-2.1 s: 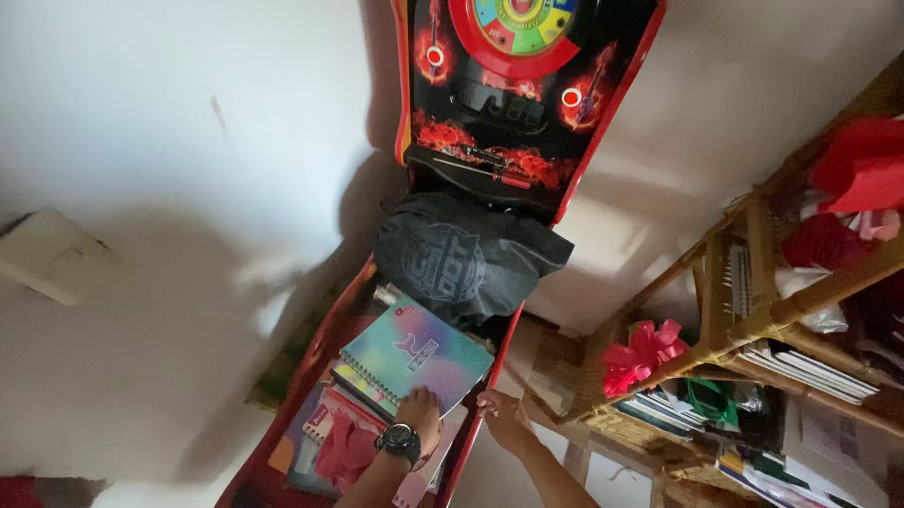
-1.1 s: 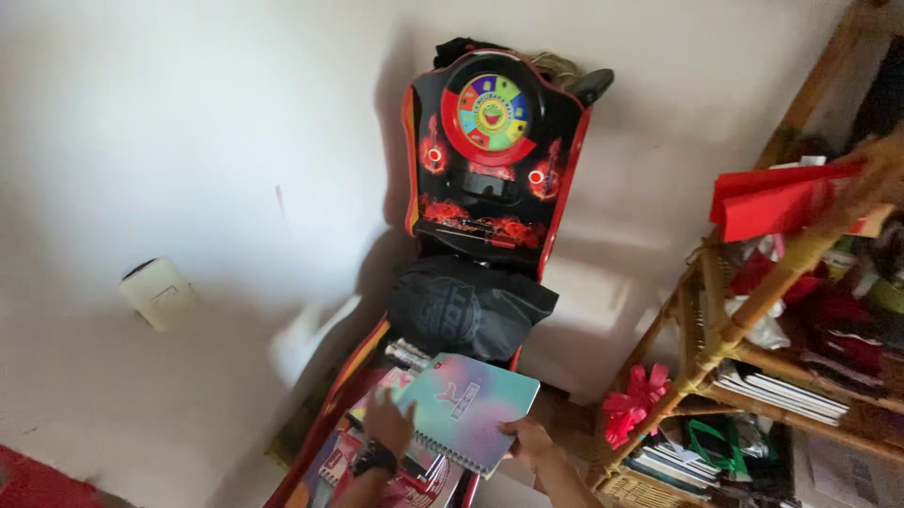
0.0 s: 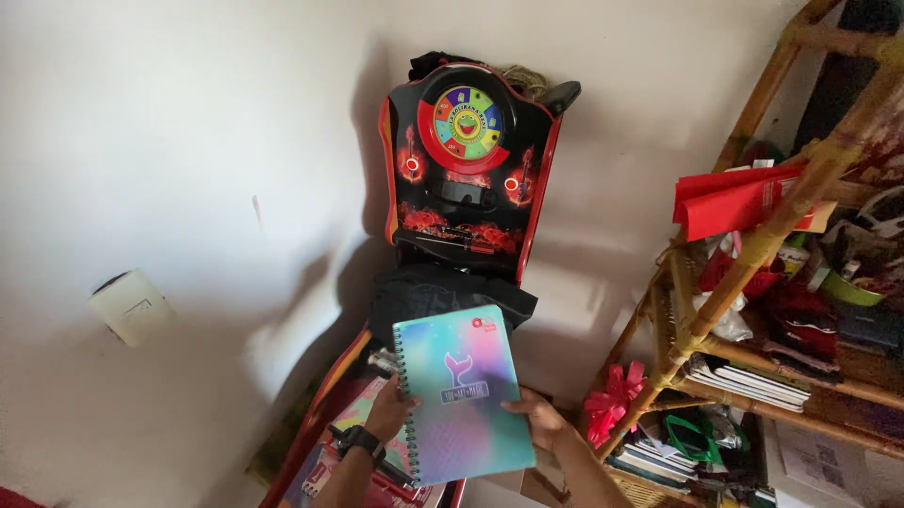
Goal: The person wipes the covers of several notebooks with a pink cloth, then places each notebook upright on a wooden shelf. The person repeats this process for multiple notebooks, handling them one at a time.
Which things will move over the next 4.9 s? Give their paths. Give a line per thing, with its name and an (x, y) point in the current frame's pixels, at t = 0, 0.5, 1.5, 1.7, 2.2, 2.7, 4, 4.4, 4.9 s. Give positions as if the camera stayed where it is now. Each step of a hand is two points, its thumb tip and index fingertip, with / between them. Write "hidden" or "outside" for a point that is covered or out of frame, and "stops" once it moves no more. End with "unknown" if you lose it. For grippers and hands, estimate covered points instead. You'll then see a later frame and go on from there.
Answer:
pastel mermaid spiral notebook: (463, 394) (462, 402) (461, 419) (469, 402) (504, 386) (540, 375) (606, 358) (594, 355) (593, 344)
pink cloth: hidden hidden (369, 452) (399, 371) (479, 350) (567, 361) (619, 290) (636, 287) (630, 297)
left hand: (421, 398)/(421, 369) (403, 398)/(404, 393) (364, 442)/(362, 430) (392, 378)/(381, 372) (472, 363)/(461, 337) (563, 388)/(561, 359) (614, 305)/(618, 277) (621, 307)/(634, 275) (619, 321)/(629, 286)
right hand: (503, 404)/(487, 386) (493, 411)/(482, 388) (488, 426)/(488, 404) (495, 413)/(490, 392) (533, 404)/(527, 383) (576, 394)/(570, 371) (663, 381)/(635, 358) (630, 369)/(620, 349) (630, 357)/(617, 341)

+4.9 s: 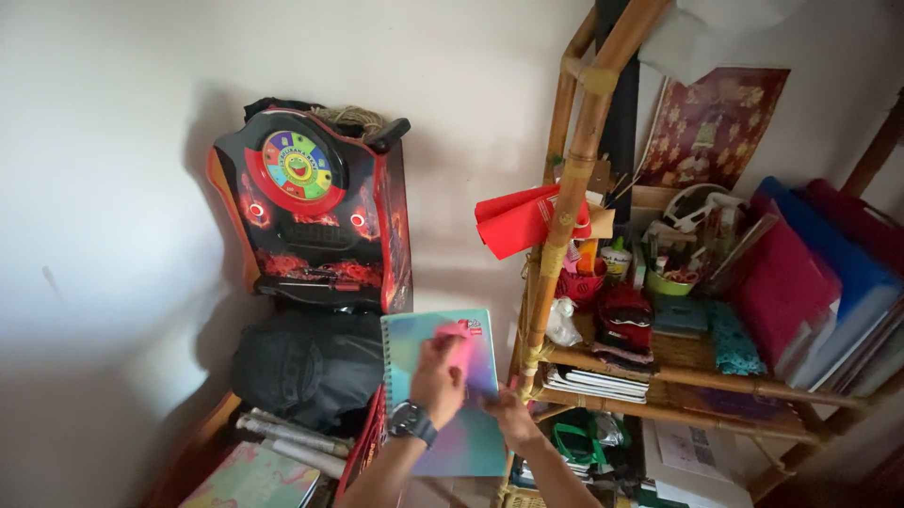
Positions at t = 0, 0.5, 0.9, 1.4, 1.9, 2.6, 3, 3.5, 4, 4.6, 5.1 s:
pastel mermaid spiral notebook: (444, 394) (468, 376) (471, 380) (468, 379) (466, 381) (462, 368) (470, 357) (470, 359) (472, 357) (451, 373) (446, 370)
pink cloth: (455, 346) (436, 362) (441, 351) (440, 372) (448, 350) (470, 363) (464, 385) (462, 407) (460, 427) (438, 355) (433, 357)
left hand: (455, 370)/(458, 333) (438, 376)/(425, 339) (440, 365)/(426, 341) (435, 387)/(428, 364) (445, 366)/(442, 340) (462, 382)/(472, 359) (452, 399)/(465, 383) (453, 417)/(457, 420) (455, 437)/(456, 434) (437, 355)/(425, 340) (459, 367)/(436, 347)
right hand: (479, 401)/(469, 385) (511, 380)/(500, 367) (512, 383)/(504, 368) (513, 383)/(502, 370) (504, 385)/(496, 369) (509, 369)/(498, 353) (515, 362)/(508, 349) (515, 363)/(503, 352) (516, 363)/(509, 349) (484, 378)/(476, 365) (448, 406)/(441, 373)

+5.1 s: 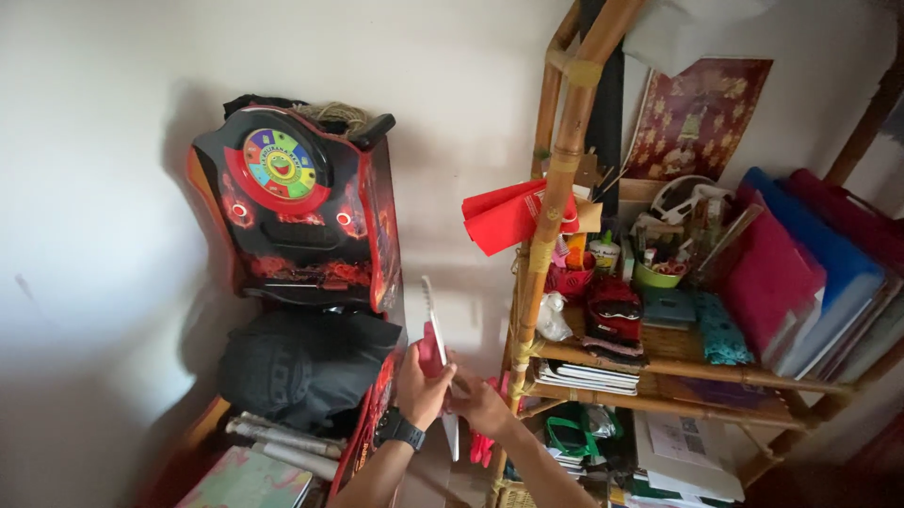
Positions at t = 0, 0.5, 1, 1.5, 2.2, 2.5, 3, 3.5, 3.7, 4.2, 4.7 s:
pastel mermaid spiral notebook: (441, 367) (443, 388) (451, 385) (451, 394) (449, 391) (446, 387) (451, 395) (456, 388) (454, 394) (459, 388) (441, 408)
pink cloth: (428, 354) (389, 352) (382, 354) (382, 355) (368, 332) (459, 352) (423, 338) (442, 361) (429, 345) (444, 364) (442, 340)
left hand: (454, 363)/(430, 344) (406, 362)/(402, 336) (408, 364)/(398, 345) (404, 368)/(396, 338) (380, 337)/(362, 324) (469, 367)/(456, 350) (420, 358)/(426, 337) (440, 375)/(441, 354) (427, 354)/(428, 330) (443, 372)/(451, 351) (440, 344)/(440, 319)
right hand: (444, 403)/(436, 370) (476, 380)/(481, 359) (495, 377)/(496, 363) (494, 386)/(492, 361) (493, 387)/(494, 358) (485, 388)/(485, 362) (489, 395)/(488, 358) (496, 387)/(496, 355) (490, 390)/(491, 358) (496, 388)/(499, 355) (477, 400)/(475, 371)

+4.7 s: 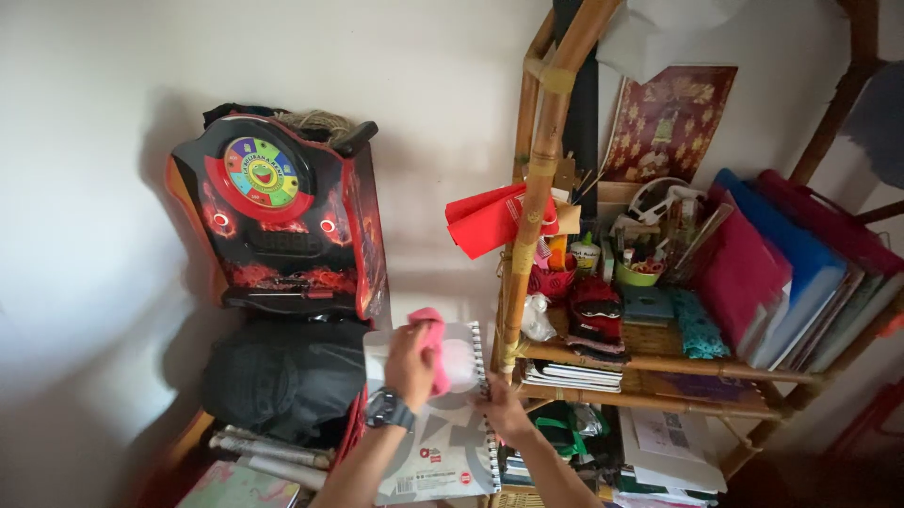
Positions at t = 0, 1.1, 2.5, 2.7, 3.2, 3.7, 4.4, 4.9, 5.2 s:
pastel mermaid spiral notebook: (431, 411) (437, 391) (456, 356) (453, 358) (465, 356) (451, 341) (437, 378) (414, 418) (404, 441)
pink cloth: (431, 343) (460, 354) (473, 380) (451, 365) (416, 372) (456, 400) (344, 374) (327, 423) (322, 449)
left hand: (429, 347)/(429, 322) (458, 365)/(460, 339) (468, 397)/(478, 383) (452, 382)/(460, 362) (410, 387)/(420, 369) (457, 415)/(464, 395) (347, 391)/(341, 367) (325, 422)/(320, 410) (321, 457)/(321, 444)
right hand: (467, 401)/(464, 373) (478, 391)/(474, 362) (497, 368)/(499, 349) (495, 368)/(497, 343) (499, 365)/(504, 343) (489, 358)/(494, 339) (472, 380)/(474, 350) (449, 410)/(451, 384) (438, 431)/(439, 409)

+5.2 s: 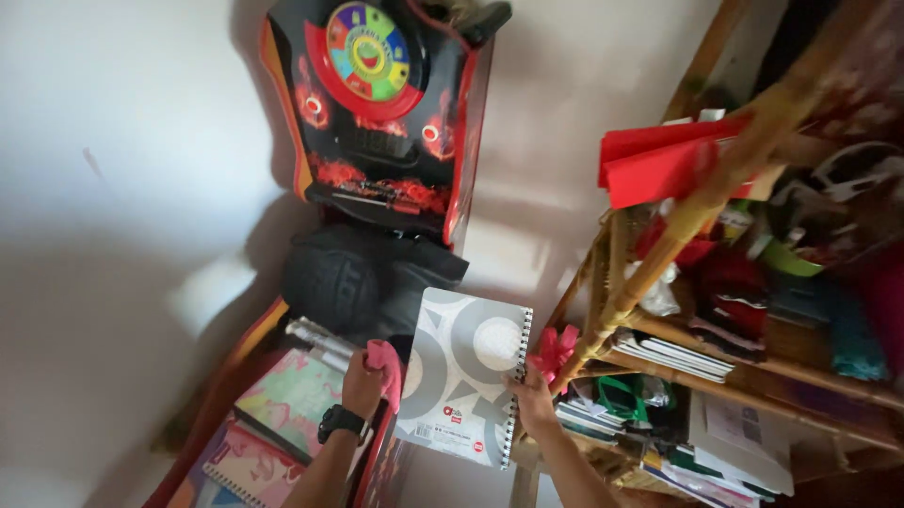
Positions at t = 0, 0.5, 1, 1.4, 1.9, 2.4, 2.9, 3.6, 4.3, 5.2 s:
pastel mermaid spiral notebook: (465, 377) (443, 401) (442, 392) (471, 343) (515, 347) (538, 374) (607, 457) outside outside (844, 440)
pink cloth: (384, 367) (371, 396) (367, 402) (363, 407) (363, 407) (363, 407) hidden hidden hidden hidden
left hand: (378, 368)/(379, 355) (368, 404)/(368, 391) (385, 381)/(368, 361) (482, 357)/(468, 341) (475, 326)/(469, 303) (493, 346)/(492, 328) (554, 411)/(557, 392) (654, 494)/(662, 475) (725, 505)/(724, 471) (760, 429)/(770, 417)
right hand: (503, 377)/(505, 353) (482, 406)/(488, 379) (481, 398)/(486, 370) (491, 360)/(493, 335) (521, 341)/(525, 312) (572, 370)/(571, 355) (641, 455)/(644, 439) outside outside (864, 482)/(886, 449)

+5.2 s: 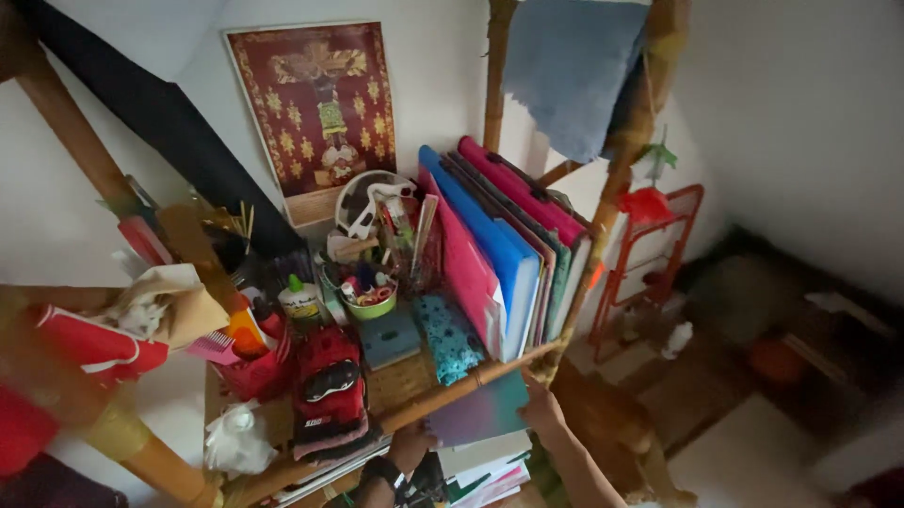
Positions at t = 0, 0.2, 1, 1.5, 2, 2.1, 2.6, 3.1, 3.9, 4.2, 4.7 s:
pastel mermaid spiral notebook: (475, 411) (481, 404) (467, 398) (473, 388) (470, 390) (470, 390) (461, 390) (485, 417) (485, 417) (485, 417) hidden
left hand: (438, 437)/(442, 416) (441, 429)/(439, 427) (433, 403)/(428, 401) (437, 407)/(425, 408) (436, 418)/(435, 411) (437, 415)/(433, 410) (435, 413)/(423, 410) (404, 444)/(388, 426) outside outside outside
right hand: (521, 412)/(520, 370) (517, 394)/(514, 366) (490, 374)/(487, 374) (490, 391)/(488, 366) (489, 384)/(488, 366) (491, 383)/(487, 365) (491, 386)/(488, 373) (431, 431)/(425, 421) outside outside outside

